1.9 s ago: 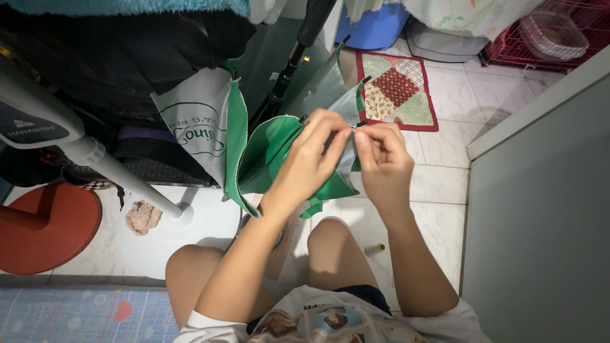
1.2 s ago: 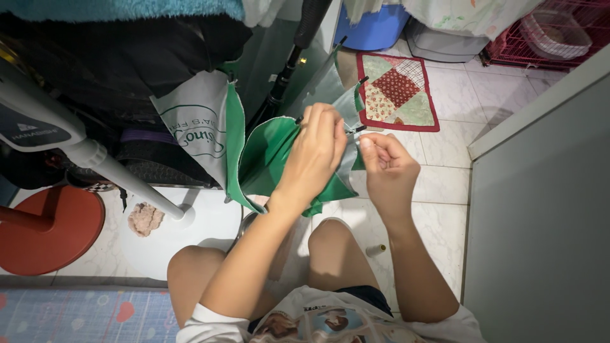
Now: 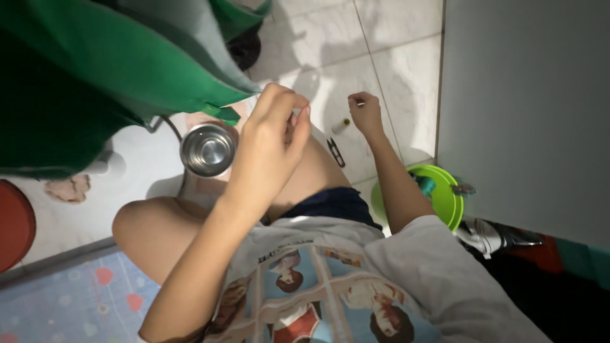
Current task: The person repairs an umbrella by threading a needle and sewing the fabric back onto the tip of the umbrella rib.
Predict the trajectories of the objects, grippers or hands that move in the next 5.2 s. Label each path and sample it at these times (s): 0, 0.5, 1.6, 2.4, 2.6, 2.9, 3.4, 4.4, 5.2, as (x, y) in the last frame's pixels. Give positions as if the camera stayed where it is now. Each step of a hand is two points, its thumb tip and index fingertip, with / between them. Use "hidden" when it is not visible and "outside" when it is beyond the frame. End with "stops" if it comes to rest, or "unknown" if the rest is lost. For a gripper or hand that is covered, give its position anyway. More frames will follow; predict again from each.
green and silver umbrella: (124, 67) (124, 67) (85, 86) (95, 84) (102, 84) (108, 84) (114, 85) (111, 82) (102, 71)
thread snips: (335, 152) (343, 161) hidden hidden hidden hidden hidden (87, 210) (402, 73)
needle with white thread: hidden hidden hidden hidden hidden hidden hidden (237, 98) (381, 65)
left hand: (307, 113)/(303, 107) (322, 129)/(320, 123) (217, 71)/(193, 47) (201, 78)/(204, 73) (202, 76)/(204, 72) (210, 81)/(211, 74) (215, 83)/(216, 78) (217, 91)/(219, 89) (313, 112)/(314, 72)
right hand: (351, 99)/(350, 98) (338, 165)/(344, 165) (334, 111)/(329, 85) (283, 80)/(263, 112) (271, 79)/(255, 115) (261, 75)/(253, 115) (261, 77)/(258, 114) (247, 110)/(250, 97) (401, 69)/(393, 62)

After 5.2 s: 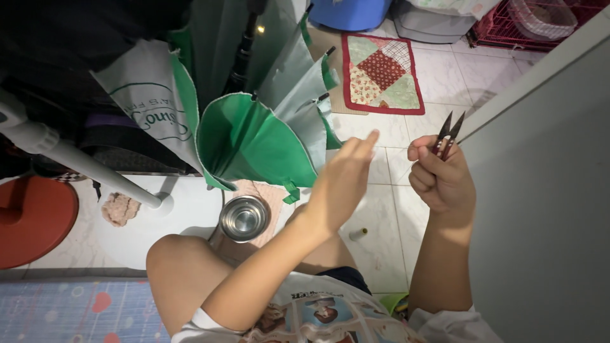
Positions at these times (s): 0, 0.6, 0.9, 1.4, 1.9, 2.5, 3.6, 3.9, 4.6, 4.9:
green and silver umbrella: (243, 105) (235, 103) (236, 105) (241, 117) stops
thread snips: (445, 140) (428, 134) (413, 132) (392, 130) (396, 132) (381, 157) (373, 239) stops
needle with white thread: (412, 146) (395, 141) (382, 143) (365, 142) (366, 149) (366, 162) (346, 170) (352, 169) (360, 159) (375, 174)
left hand: (367, 162)/(374, 137) (308, 106)/(301, 100) (307, 108)/(302, 100) (329, 132)/(324, 116) (368, 157)/(368, 148) (365, 160)/(368, 159) (347, 170)/(347, 179) (352, 170)/(352, 178) (361, 158)/(362, 169) (375, 170)/(371, 172)
right hand: (424, 151)/(420, 145) (409, 145)/(403, 139) (395, 145)/(388, 141) (375, 144)/(376, 135) (378, 144)/(380, 142) (369, 164)/(369, 159) (370, 209)/(372, 199) (375, 249)/(369, 235) (389, 245)/(373, 240) (396, 175)/(363, 183)

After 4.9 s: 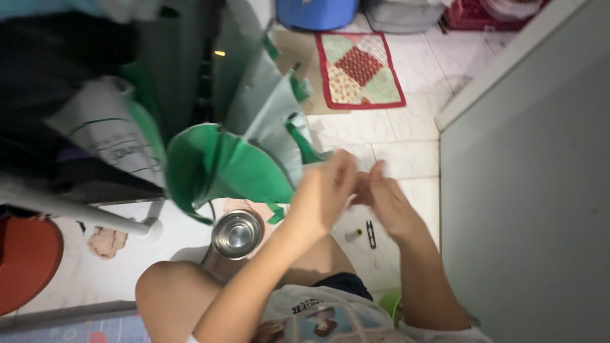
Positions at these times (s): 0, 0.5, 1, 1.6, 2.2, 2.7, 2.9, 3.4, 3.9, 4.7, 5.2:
green and silver umbrella: (210, 133) (210, 133) (210, 133) (208, 135) (216, 131) (218, 134) (219, 134) (217, 137) stops
needle with white thread: (355, 167) (396, 99) (456, 64) (346, 79) (307, 70) (314, 78) (317, 90) (324, 96) (314, 104) (309, 104) (309, 104)
left hand: (353, 163)/(350, 166) (295, 176)/(290, 182) (246, 189)/(242, 201) (277, 114)/(279, 78) (285, 95)/(274, 74) (287, 93)/(284, 82) (302, 105)/(290, 88) (301, 104)/(298, 95) (304, 105)/(300, 98) stops
right hand: (377, 165)/(346, 177) (419, 90)/(409, 94) (473, 60)/(461, 64) (365, 67)/(351, 82) (321, 50)/(310, 69) (329, 61)/(310, 76) (334, 70)/(313, 80) (328, 98)/(325, 79) (323, 106)/(327, 105) (314, 115)/(315, 104) (315, 114)/(316, 103)

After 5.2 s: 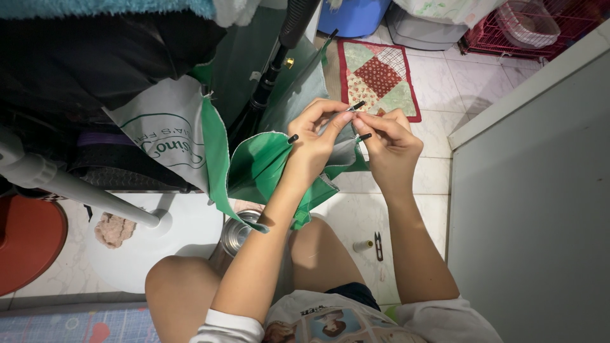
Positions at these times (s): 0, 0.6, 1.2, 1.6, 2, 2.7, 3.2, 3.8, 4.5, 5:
needle with white thread: (354, 114) (352, 117) (352, 117) (351, 110) (353, 111) (535, 80) (376, 109) (414, 105) (479, 120) (470, 105)
right hand: (358, 125)/(361, 114) (357, 123)/(359, 115) (356, 122)/(359, 118) (357, 116)/(359, 105) (363, 105)/(361, 104) (544, 88)/(544, 84) (376, 118)/(377, 105) (415, 101)/(414, 108) (501, 108)/(515, 101) (484, 101)/(483, 101)

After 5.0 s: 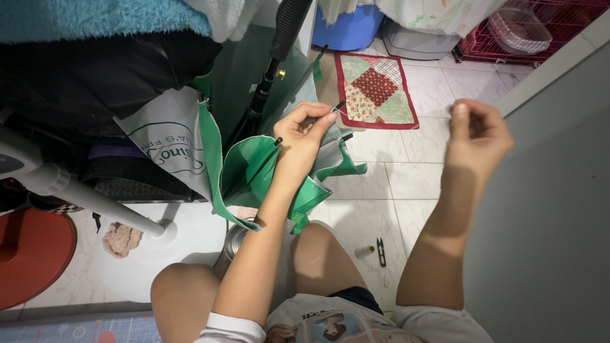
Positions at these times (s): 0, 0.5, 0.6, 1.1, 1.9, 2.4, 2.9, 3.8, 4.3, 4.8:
needle with white thread: (453, 106) (347, 120) (342, 123) (341, 121) (342, 116) (454, 64) (542, 132) (390, 131) (411, 163) (366, 126)
left hand: (333, 117)/(331, 112) (333, 119)/(330, 112) (332, 118)/(331, 112) (332, 119)/(332, 113) (340, 128)/(339, 126) (333, 119)/(331, 117) (331, 116)/(328, 112) (334, 118)/(331, 113) stops
right hand: (465, 102)/(464, 101) (354, 129)/(353, 118) (349, 128)/(347, 121) (347, 127)/(345, 120) (343, 118)/(345, 117) (456, 67)/(459, 61) (542, 146)/(538, 129) (400, 137)/(400, 137) (417, 155)/(419, 161) (376, 121)/(377, 110)

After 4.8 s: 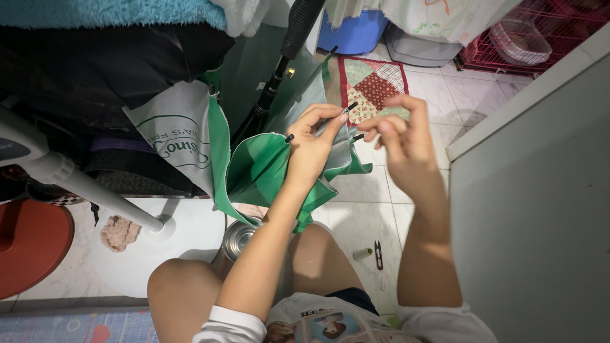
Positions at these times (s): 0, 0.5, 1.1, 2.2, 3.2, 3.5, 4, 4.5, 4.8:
needle with white thread: (374, 126) (347, 120) (347, 120) (345, 113) (574, 141) (390, 113) (356, 128) (458, 129) (498, 146)
right hand: (385, 121)/(385, 110) (352, 124)/(356, 123) (350, 127)/(353, 126) (348, 115)/(354, 110) outside/(596, 126) (396, 120)/(392, 111) (362, 136)/(362, 133) (468, 125)/(470, 136) (505, 137)/(512, 150)

